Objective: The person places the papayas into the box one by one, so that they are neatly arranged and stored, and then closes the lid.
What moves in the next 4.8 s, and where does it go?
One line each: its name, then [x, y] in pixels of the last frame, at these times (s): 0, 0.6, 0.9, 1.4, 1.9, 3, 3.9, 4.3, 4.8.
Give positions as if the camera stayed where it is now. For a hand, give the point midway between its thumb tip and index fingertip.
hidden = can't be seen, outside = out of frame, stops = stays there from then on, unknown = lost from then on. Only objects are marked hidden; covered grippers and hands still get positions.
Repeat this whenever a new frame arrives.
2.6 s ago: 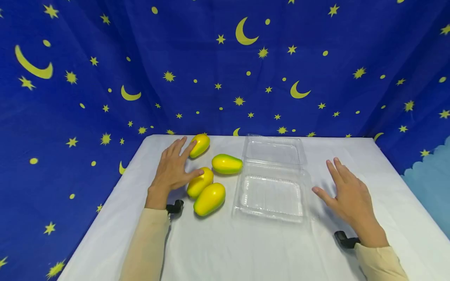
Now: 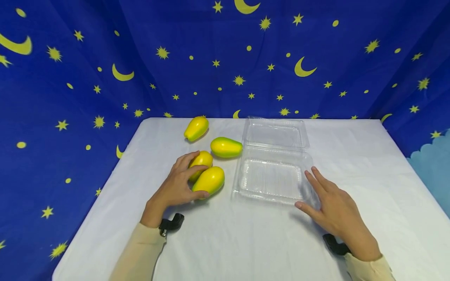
yellow-green papaya: [209, 182] [210, 180] [210, 179] [210, 180] [210, 176] [229, 164] [267, 164] [275, 168] [287, 177]
left hand: [208, 181] [211, 180] [211, 180] [211, 180] [211, 178] [232, 165] [269, 165] [277, 169] [289, 178]

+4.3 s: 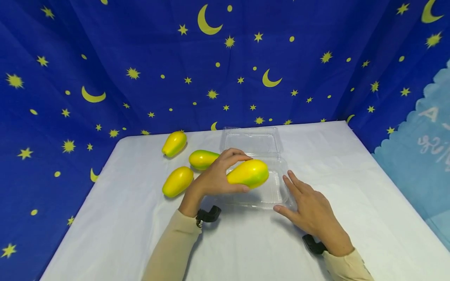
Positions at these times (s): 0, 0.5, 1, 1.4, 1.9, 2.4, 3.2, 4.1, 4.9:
yellow-green papaya: [248, 174] [260, 182] [264, 185] [265, 186] [264, 187] [266, 189] stops
left hand: [250, 175] [261, 183] [267, 186] [266, 186] [264, 187] [266, 188] [267, 190] [262, 179] [242, 156]

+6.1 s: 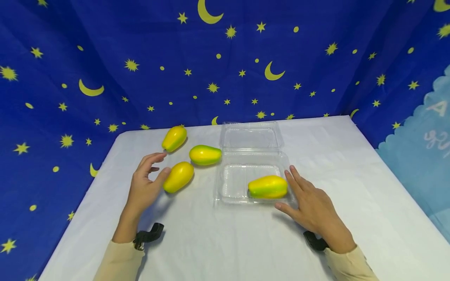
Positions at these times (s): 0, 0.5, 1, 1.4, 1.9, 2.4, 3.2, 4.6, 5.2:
yellow papaya: [179, 177] [179, 177] [179, 177] [179, 177] [175, 178] [175, 178] [176, 178] [174, 170] [177, 163]
left hand: [167, 161] [167, 165] [170, 169] [171, 169] [173, 170] [175, 171] [177, 173] [173, 165] [176, 159]

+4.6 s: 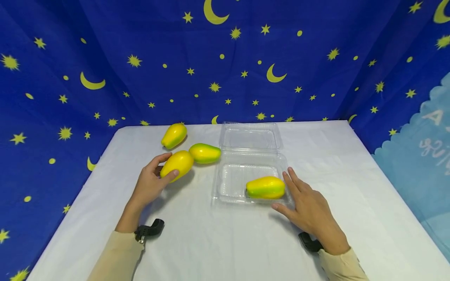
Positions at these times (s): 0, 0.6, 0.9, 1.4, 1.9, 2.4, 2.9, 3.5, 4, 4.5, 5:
yellow papaya: [177, 166] [180, 160] [185, 156] [198, 153] [211, 150] [225, 145] [239, 142] [254, 148] [262, 154] [268, 159] [268, 161]
left hand: [173, 163] [176, 157] [181, 154] [193, 150] [207, 149] [223, 144] [236, 140] [252, 144] [261, 151] [267, 155] [267, 157]

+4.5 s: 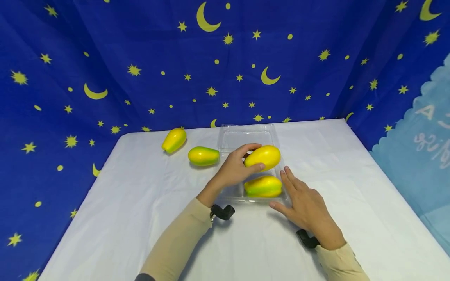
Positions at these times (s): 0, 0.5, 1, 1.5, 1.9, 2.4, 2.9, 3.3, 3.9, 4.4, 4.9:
yellow papaya: [263, 158] [263, 160] [262, 163] [262, 165] stops
left hand: [262, 155] [262, 157] [262, 160] [261, 161] [260, 161] [261, 162] [260, 163] [260, 163] [256, 164] [255, 160] [255, 157]

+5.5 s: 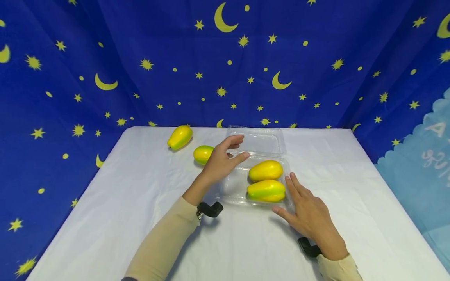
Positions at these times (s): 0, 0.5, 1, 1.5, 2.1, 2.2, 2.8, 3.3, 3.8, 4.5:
left hand: [245, 145] [213, 133] [204, 138] [202, 140] [205, 146] [206, 147] [207, 149] [205, 150] [204, 150] [200, 147]

